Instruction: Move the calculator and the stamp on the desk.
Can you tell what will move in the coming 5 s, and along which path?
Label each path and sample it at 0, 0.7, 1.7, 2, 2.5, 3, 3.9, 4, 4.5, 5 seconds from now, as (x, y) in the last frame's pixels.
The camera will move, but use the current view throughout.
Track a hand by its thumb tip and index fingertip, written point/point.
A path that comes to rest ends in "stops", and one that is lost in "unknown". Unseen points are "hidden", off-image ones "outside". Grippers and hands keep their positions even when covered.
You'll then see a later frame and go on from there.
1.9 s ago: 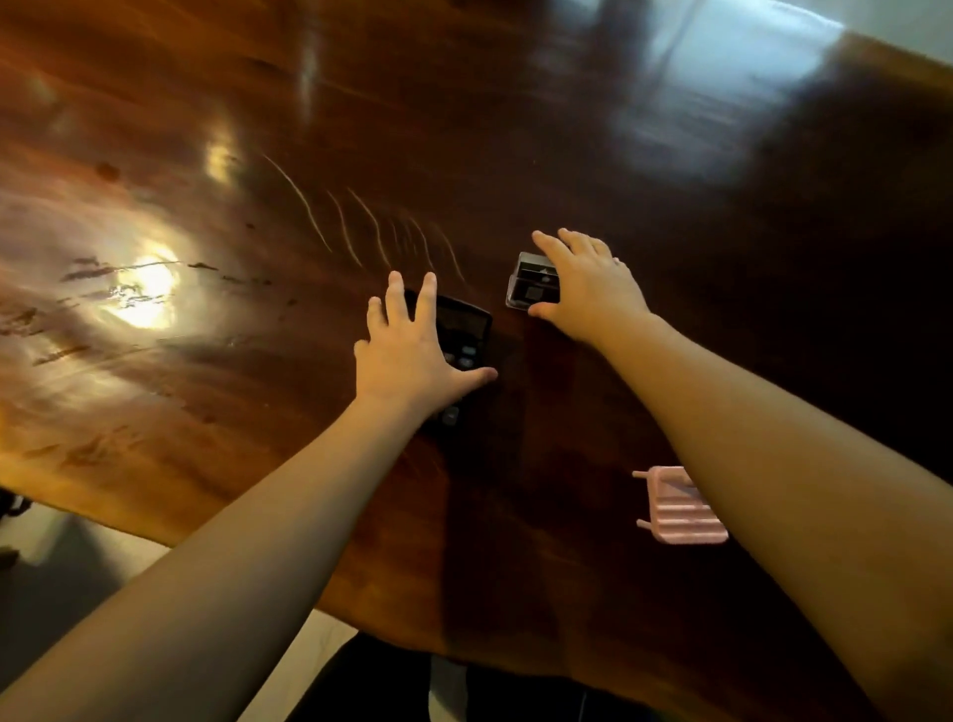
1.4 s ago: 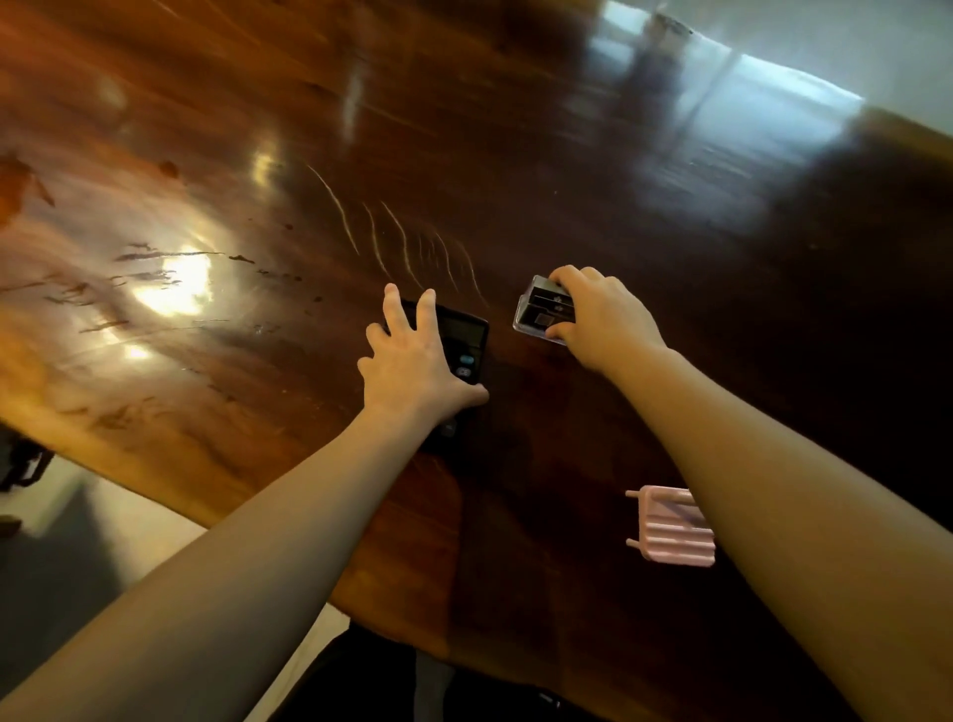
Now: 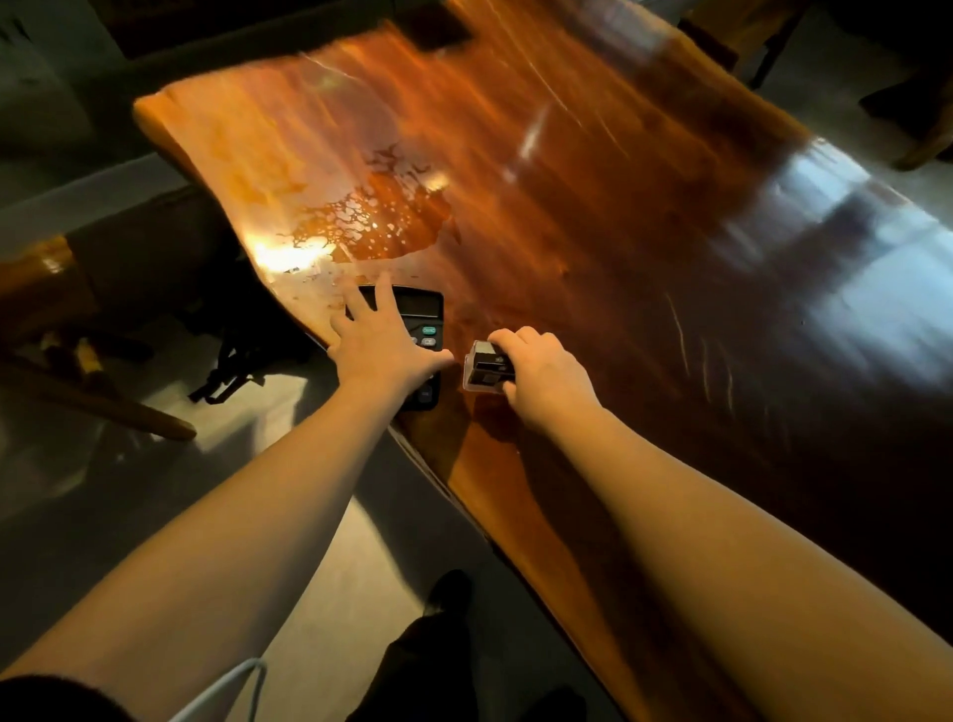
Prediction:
pink miniature chair: outside outside outside outside outside (908, 618) (583, 382) stops
left hand: (457, 353)/(381, 274) (461, 342)/(394, 276) outside outside outside (788, 582)/(762, 460) (493, 461)/(429, 373) (489, 456)/(425, 369) (539, 446)/(476, 331) (680, 497)/(640, 337)
right hand: (504, 379)/(490, 332) (494, 392)/(497, 327) (951, 689)/outside outside outside (841, 629)/(940, 569) (553, 416)/(587, 341) (550, 414)/(585, 337) (562, 444)/(618, 344) (690, 526)/(778, 416)

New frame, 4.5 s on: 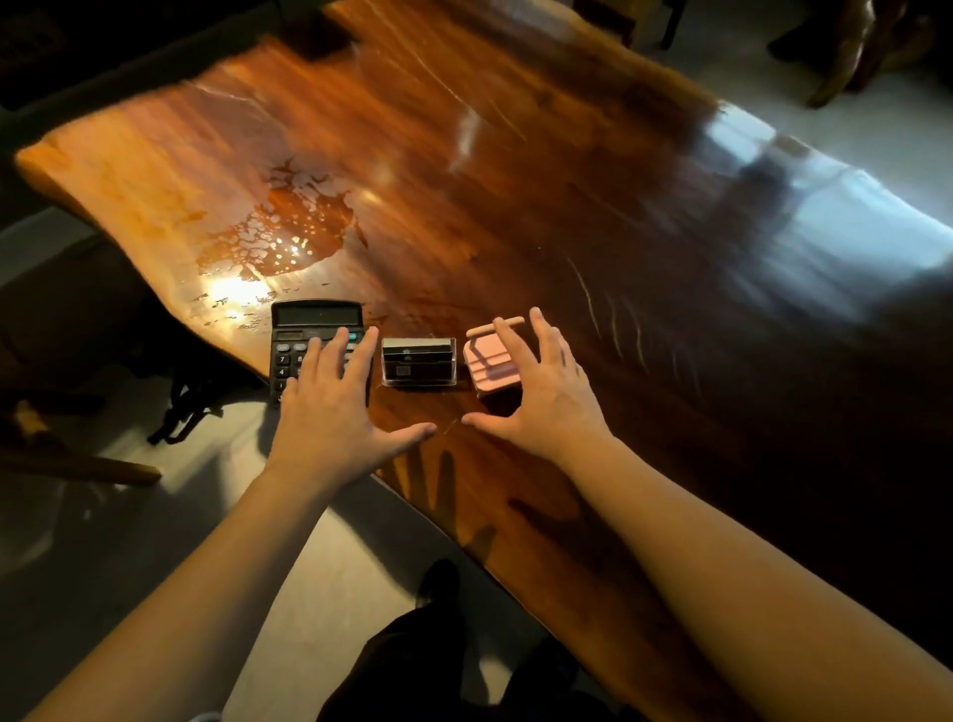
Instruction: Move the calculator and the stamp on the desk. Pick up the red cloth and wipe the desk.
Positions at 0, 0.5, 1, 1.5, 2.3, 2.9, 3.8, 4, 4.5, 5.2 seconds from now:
red cloth: hidden hidden outside outside outside outside outside outside outside (871, 697)
left hand: (436, 421)/(366, 325) (549, 442)/(508, 305) (839, 641)/(834, 445) outside outside outside outside outside outside (890, 636)/(912, 627)
right hand: (464, 416)/(502, 315) (567, 467)/(631, 356) (867, 681)/outside outside outside outside unknown

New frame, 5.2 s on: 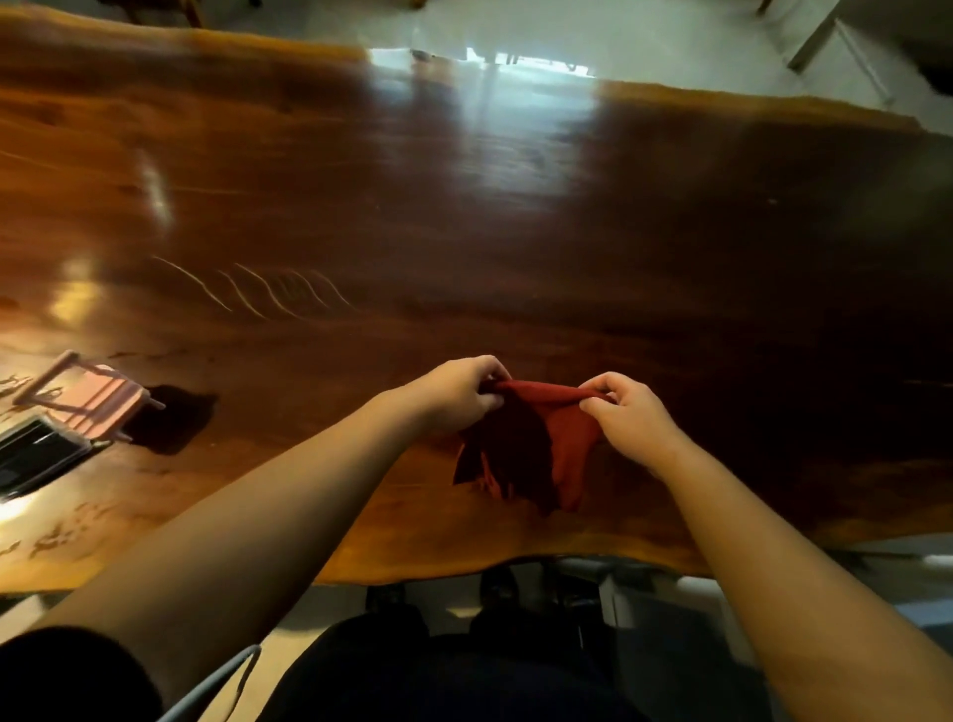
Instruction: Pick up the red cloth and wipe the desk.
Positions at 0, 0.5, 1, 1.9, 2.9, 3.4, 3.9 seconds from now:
red cloth: (533, 439) (534, 418) (537, 408) (406, 454) (530, 398) (432, 400) (444, 503)
left hand: (499, 393)/(511, 377) (414, 432)/(372, 384) (375, 526)/(299, 458) (361, 551)/(295, 451) (386, 550)/(326, 440) (371, 557)/(328, 444) (373, 558)/(326, 445)
right hand: (584, 402)/(576, 395) (538, 395)/(545, 360) (501, 404)/(518, 364) (357, 474)/(362, 420) (491, 401)/(504, 359) (386, 413)/(396, 365) (403, 530)/(393, 476)

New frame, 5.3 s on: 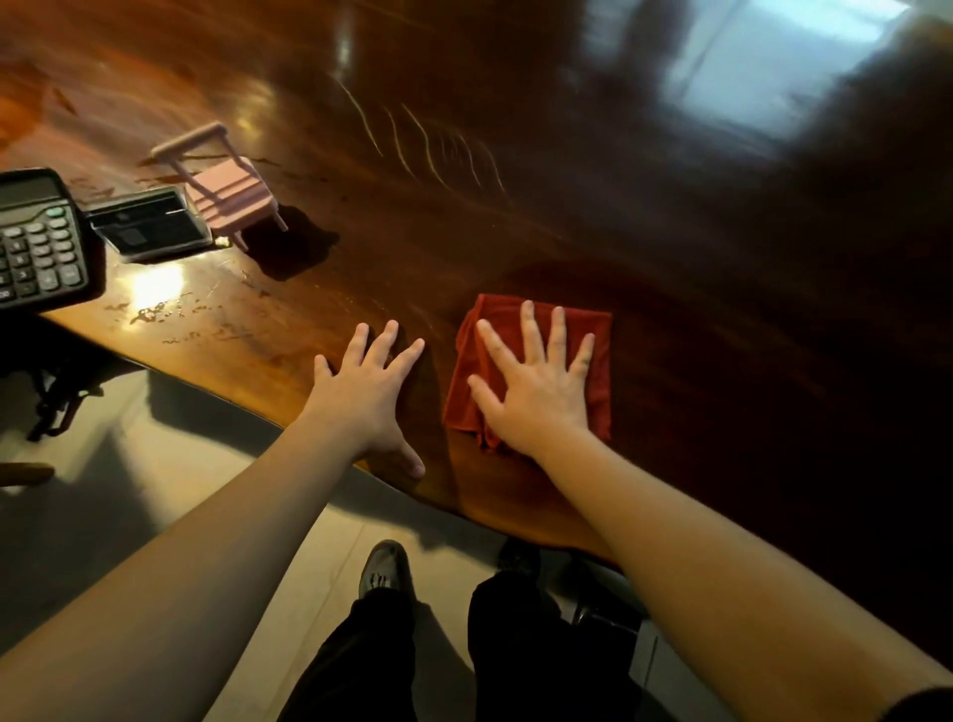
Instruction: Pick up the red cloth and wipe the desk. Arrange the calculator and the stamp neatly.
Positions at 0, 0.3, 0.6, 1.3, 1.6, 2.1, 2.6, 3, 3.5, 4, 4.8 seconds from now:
black stamp in clear case: (149, 225) (149, 225) (149, 225) (149, 225) (149, 225) (149, 225) (159, 213) (174, 207) (319, 182) (564, 228) (692, 310)
pink miniature chair: (226, 192) (226, 192) (226, 192) (226, 192) (226, 192) (226, 192) (226, 188) (254, 173) (444, 181) (709, 274) (794, 348)
red cloth: (532, 371) (533, 441) (557, 462) (551, 480) stops
left hand: (430, 468)/(419, 335) (431, 469)/(411, 341) (441, 465)/(403, 351) (350, 395)/(228, 311) (222, 306)/(99, 230) (149, 204)/(75, 147) (192, 202)/(164, 189) (200, 194)/(177, 184) (353, 179)/(324, 162) (608, 239)/(578, 211) (748, 326)/(715, 291)
right hand: (470, 377)/(486, 318) (480, 456)/(481, 393) (509, 495)/(505, 418) (471, 386)/(475, 291) (334, 311)/(343, 203) (184, 217)/(206, 145) (202, 221)/(228, 169) (230, 209)/(254, 150) (408, 212)/(453, 155) (665, 286)/(725, 252) (756, 348)/(810, 336)

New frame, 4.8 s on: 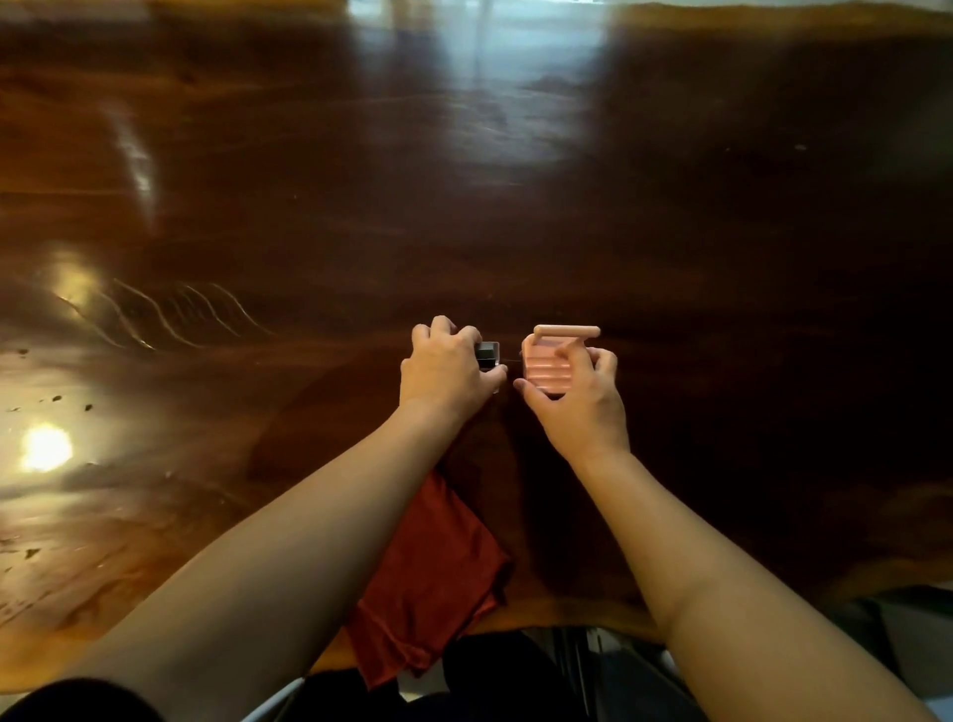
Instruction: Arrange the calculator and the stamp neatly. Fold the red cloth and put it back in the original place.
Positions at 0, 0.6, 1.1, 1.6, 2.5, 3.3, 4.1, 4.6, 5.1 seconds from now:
black calculator: outside outside outside outside outside (239, 358) (355, 342) stops
left hand: (506, 366)/(475, 341) (499, 372)/(454, 328) (267, 410)/(188, 343) outside outside (290, 382)/(199, 315) (406, 366)/(343, 300) (379, 370)/(312, 310) (355, 504)/(329, 449)
right hand: (518, 384)/(559, 350) (511, 386)/(561, 343) (304, 439)/(338, 347) outside outside (304, 446)/(340, 353) (437, 456)/(483, 379) (416, 461)/(451, 381) (409, 502)/(424, 422)

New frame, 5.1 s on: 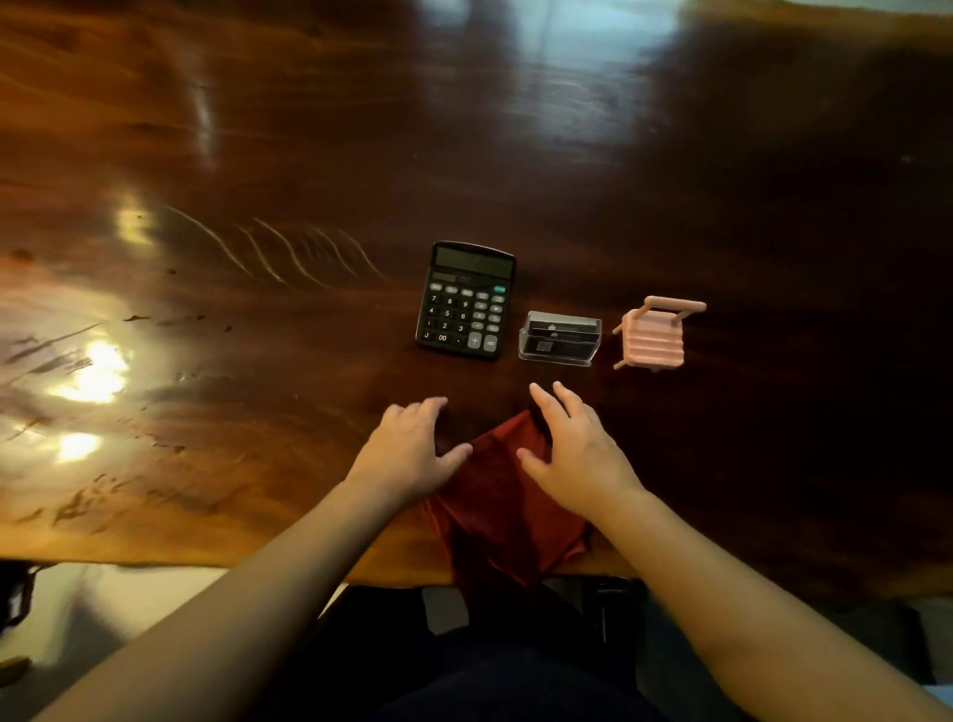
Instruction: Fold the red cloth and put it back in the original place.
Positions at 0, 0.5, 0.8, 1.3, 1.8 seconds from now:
red cloth: (503, 506) (507, 504) (507, 502) (500, 422) (664, 604)
left hand: (469, 443)/(442, 393) (471, 469)/(455, 448) (462, 474)/(460, 473) (438, 415)/(449, 411) (703, 620)/(722, 591)
right hand: (519, 448)/(537, 377) (515, 442)/(536, 402) (522, 440)/(521, 440) (543, 463)/(536, 443) outside

